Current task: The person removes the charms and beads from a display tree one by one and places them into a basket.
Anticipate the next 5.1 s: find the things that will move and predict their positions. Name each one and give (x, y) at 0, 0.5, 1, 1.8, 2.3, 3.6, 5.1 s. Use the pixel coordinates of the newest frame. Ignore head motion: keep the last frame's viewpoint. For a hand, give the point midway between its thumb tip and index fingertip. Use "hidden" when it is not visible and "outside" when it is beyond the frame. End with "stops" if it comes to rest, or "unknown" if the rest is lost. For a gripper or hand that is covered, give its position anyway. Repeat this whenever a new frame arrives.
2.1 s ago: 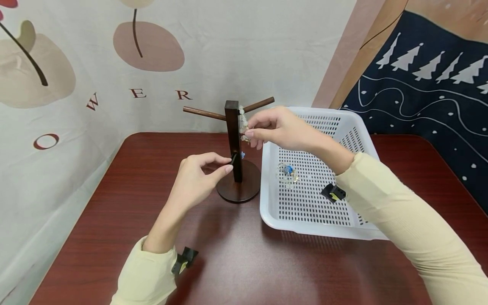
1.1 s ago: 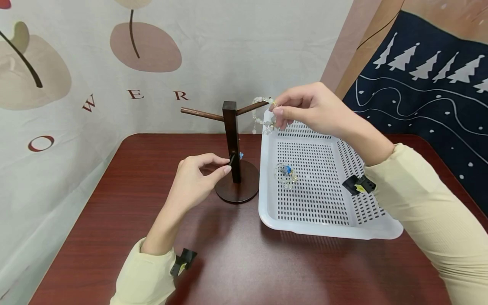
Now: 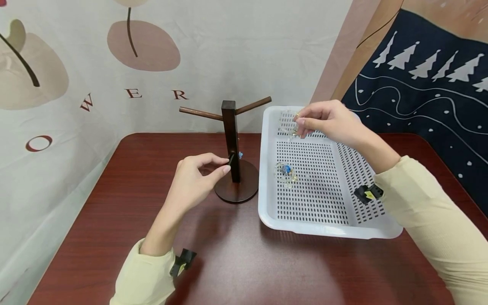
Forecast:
pale translucent bead bracelet: (288, 125) (290, 146) (286, 168) (286, 172) stops
right hand: (291, 124) (291, 143) (288, 154) (287, 159) (288, 155) (265, 107) (260, 104)

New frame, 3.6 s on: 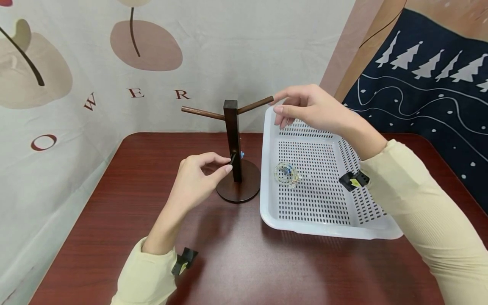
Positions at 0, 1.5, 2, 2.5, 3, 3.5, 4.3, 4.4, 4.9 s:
left hand: (223, 165) (225, 165) (223, 166) (217, 163) (210, 161) (207, 160) (203, 153) (202, 151) (198, 143)
right hand: (267, 107) (262, 104) (265, 107) (274, 123) (276, 129) (267, 129) (263, 134) (263, 135) (261, 138)

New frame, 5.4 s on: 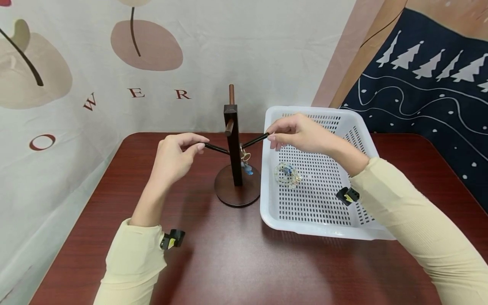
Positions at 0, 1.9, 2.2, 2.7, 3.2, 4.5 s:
blue charm keychain with gold ring: (246, 163) (247, 163) (247, 163) (247, 164) (249, 160) (266, 148)
right hand: (262, 139) (244, 156) (245, 158) (245, 161) (248, 157) (266, 144)

